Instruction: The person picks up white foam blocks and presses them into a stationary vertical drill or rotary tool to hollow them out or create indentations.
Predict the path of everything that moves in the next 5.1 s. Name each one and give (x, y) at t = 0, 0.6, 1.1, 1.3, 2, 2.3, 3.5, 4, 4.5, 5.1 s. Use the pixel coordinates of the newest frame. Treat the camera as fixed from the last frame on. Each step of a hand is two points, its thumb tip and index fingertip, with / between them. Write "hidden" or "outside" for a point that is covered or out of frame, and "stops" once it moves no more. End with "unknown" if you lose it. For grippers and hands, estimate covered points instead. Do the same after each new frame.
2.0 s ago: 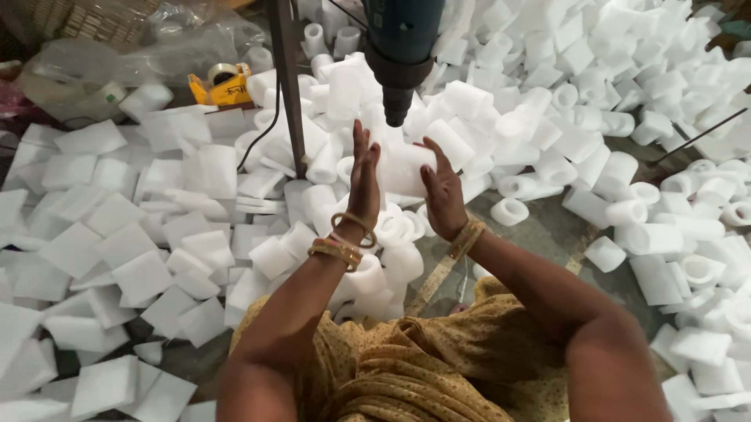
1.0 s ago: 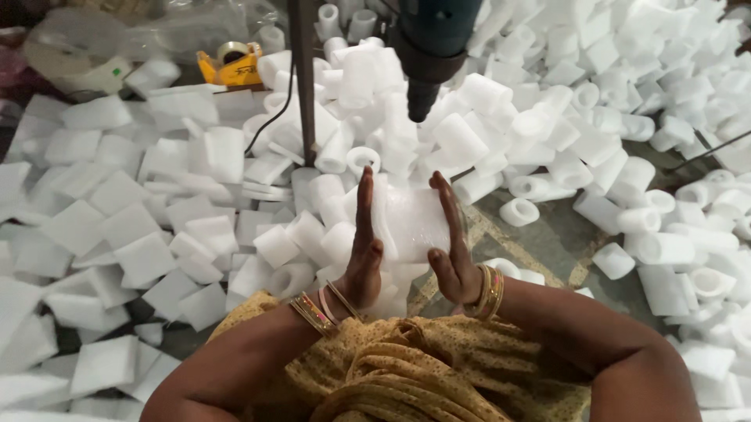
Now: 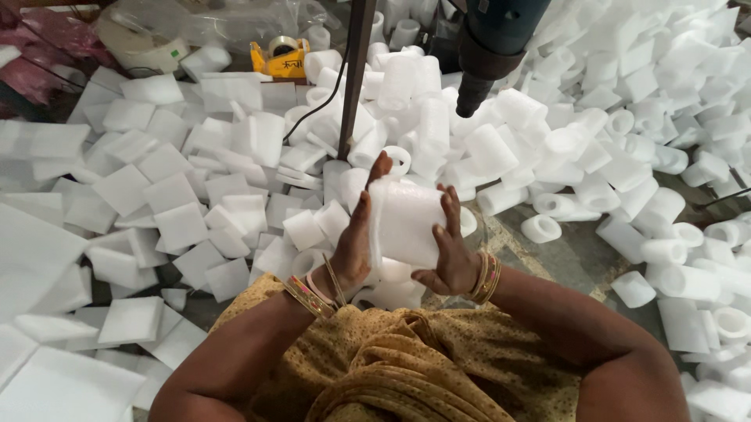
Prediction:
white foam tube with square base: (406, 225) (402, 216) (418, 217) (419, 213) (419, 213) (401, 264) hidden hidden hidden hidden
left hand: (378, 203)/(394, 169) (380, 183)/(395, 158) (397, 201)/(404, 155) (398, 202)/(404, 154) (399, 206)/(412, 156) (379, 190)/(379, 167) (340, 205)/(333, 186) (336, 227)/(333, 207) (216, 209)/(201, 197) (240, 230)/(197, 208)
right hand: (412, 272)/(437, 222) (424, 213)/(420, 189) (440, 213)/(431, 187) (428, 215)/(427, 186) (444, 216)/(435, 190) (421, 245)/(402, 235) (439, 239)/(437, 247) (420, 243)/(422, 246) (431, 239)/(429, 242) (412, 261)/(421, 256)

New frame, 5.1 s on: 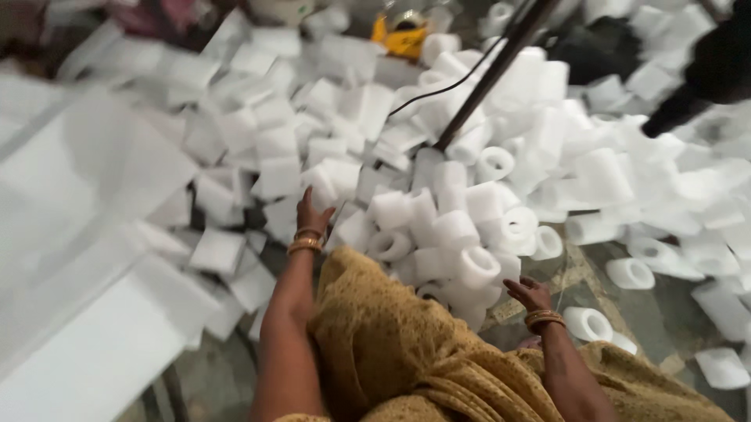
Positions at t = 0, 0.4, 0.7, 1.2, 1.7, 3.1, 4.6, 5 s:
white foam tube: (502, 268) (511, 272) (524, 230) (554, 227) (567, 219) (603, 219) (614, 149) (593, 184)
white foam square: hidden (326, 202) (375, 198) (489, 214) (517, 232) (556, 241) (577, 173) (556, 190)
left hand: (342, 200)/(310, 170) (316, 227)/(299, 209) (356, 207)/(357, 189) (493, 199)/(498, 186) (531, 200)/(544, 197) (571, 217)/(574, 204) (606, 156)/(597, 140) (570, 181)/(563, 157)
right hand: (502, 274)/(507, 270) (509, 272)/(522, 265) (520, 253)/(550, 217) (517, 260)/(610, 195) (539, 245)/(621, 191) (585, 255)/(631, 190) (601, 167)/(638, 122) (572, 219)/(622, 161)

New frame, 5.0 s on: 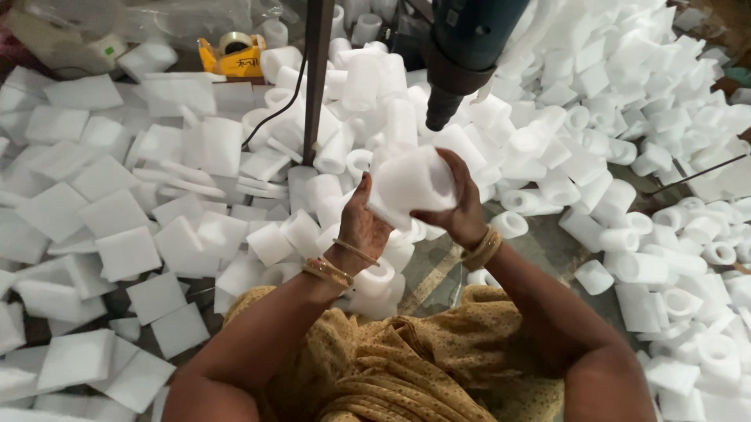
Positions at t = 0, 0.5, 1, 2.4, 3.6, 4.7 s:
white foam tube: (418, 182) (403, 221) (396, 229) (389, 233) (377, 255) (383, 281)
white foam square: (386, 197) (357, 221) (357, 232) (357, 252) (344, 263) (386, 317)
left hand: (390, 189)/(388, 161) (366, 236)/(368, 194) (362, 241)/(370, 199) (364, 221)/(341, 165) (384, 227)/(389, 187) (320, 202)/(307, 184)
right hand: (412, 218)/(438, 151) (407, 256)/(424, 181) (400, 258)/(420, 187) (417, 185)/(381, 182) (378, 317)/(392, 220) (405, 291)/(400, 273)

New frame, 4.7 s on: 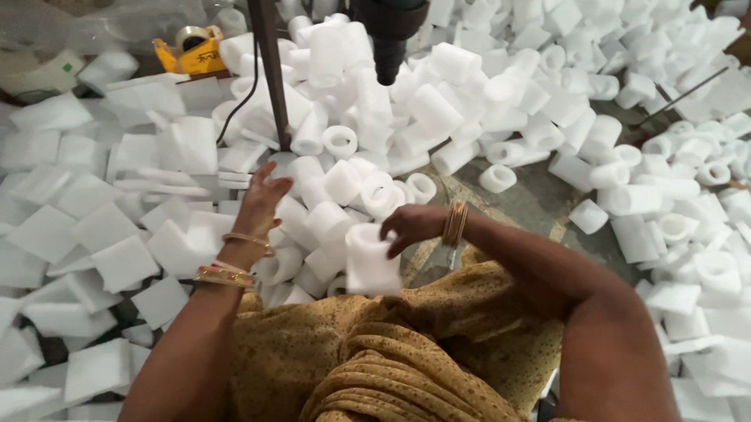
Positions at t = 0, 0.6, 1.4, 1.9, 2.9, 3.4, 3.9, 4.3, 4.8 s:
white foam tube: (371, 252) (367, 234) stops
white foam tube: (378, 193) (378, 193) (372, 199) (351, 209) (337, 212) (375, 200) (334, 199) (327, 202) (330, 204)
white foam square: hidden hidden (163, 239) (151, 243) (312, 180) (325, 194) (326, 201) (324, 209) (335, 223)
left hand: (287, 182)/(273, 167) (286, 183)/(277, 167) (132, 266)/(140, 269) (156, 252)/(158, 264) (316, 189)/(322, 186) (311, 188)/(314, 180) (316, 183)/(330, 180) (311, 186)/(329, 182) (319, 187)/(343, 189)
right hand: (391, 257)/(385, 241) (440, 107)/(440, 102) (374, 203)/(385, 189) (370, 210)/(389, 194) (339, 244)/(381, 167) (376, 227)/(393, 159) (339, 214)/(363, 147) (344, 215)/(405, 146) (342, 234)/(378, 152)

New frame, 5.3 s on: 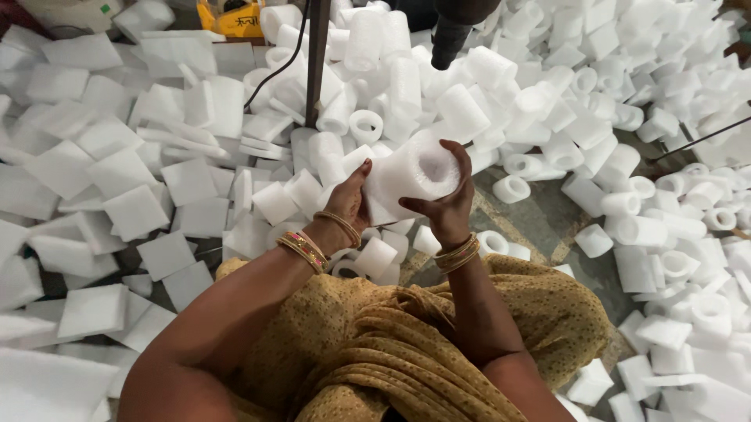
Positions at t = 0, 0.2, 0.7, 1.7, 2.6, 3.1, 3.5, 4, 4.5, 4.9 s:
white foam tube: (417, 172) (413, 173) (425, 165) (437, 97) (433, 139) (433, 188) (435, 199) (426, 193) (429, 197) (414, 194)
white foam square: (378, 202) (378, 202) (394, 197) (400, 131) (397, 153) (390, 169) (398, 179) (385, 194) (388, 198) (377, 189)
left hand: (366, 159)/(383, 164) (365, 158)/(383, 162) (363, 154)/(383, 155) (359, 88)/(408, 98) (360, 117)/(399, 109) (365, 193)/(394, 148) (369, 216)/(398, 160) (358, 185)/(383, 137) (378, 186)/(400, 136) (353, 157)/(374, 122)
right hand: (399, 201)/(442, 142) (400, 202)/(434, 146) (421, 207)/(446, 124) (429, 119)/(455, 64) (421, 176)/(457, 106) (433, 224)/(469, 148) (438, 234)/(477, 160) (449, 191)/(446, 137) (451, 190)/(451, 132) (437, 175)/(436, 122)

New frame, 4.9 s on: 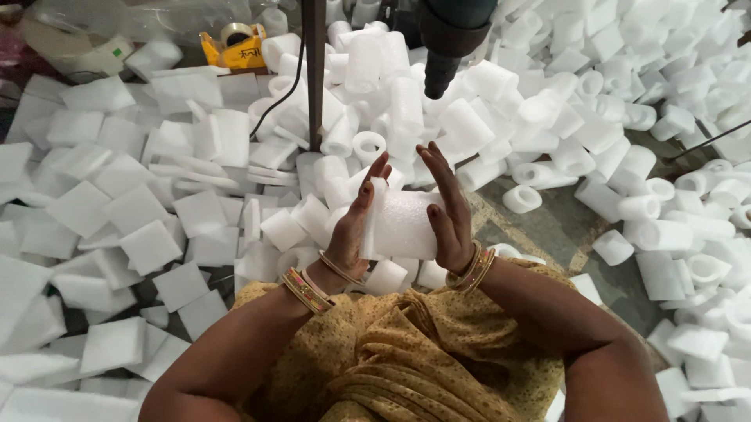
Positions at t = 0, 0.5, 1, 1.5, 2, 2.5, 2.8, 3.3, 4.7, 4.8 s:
white foam tube: (408, 225) (414, 228) (419, 221) (396, 206) (403, 207) (421, 182) (436, 142) (419, 178) (438, 228) (437, 228)
white foam square: (373, 219) (379, 224) (382, 224) (360, 212) (369, 211) (394, 185) (409, 136) (389, 178) (400, 231) (400, 231)
left hand: (346, 191)/(369, 154) (358, 202)/(380, 162) (361, 187)/(381, 149) (332, 166)/(351, 141) (338, 160)/(355, 138) (363, 133)/(375, 118) (376, 87)/(384, 81) (373, 142)/(386, 118) (396, 191)/(407, 148) (397, 194)/(407, 147)
right hand: (430, 207)/(427, 154) (443, 190)/(416, 162) (447, 177)/(411, 164) (425, 209)/(415, 173) (424, 203)/(417, 180) (448, 174)/(440, 155) (468, 126)/(452, 118) (423, 198)/(456, 149) (472, 236)/(457, 185) (469, 238)/(456, 187)

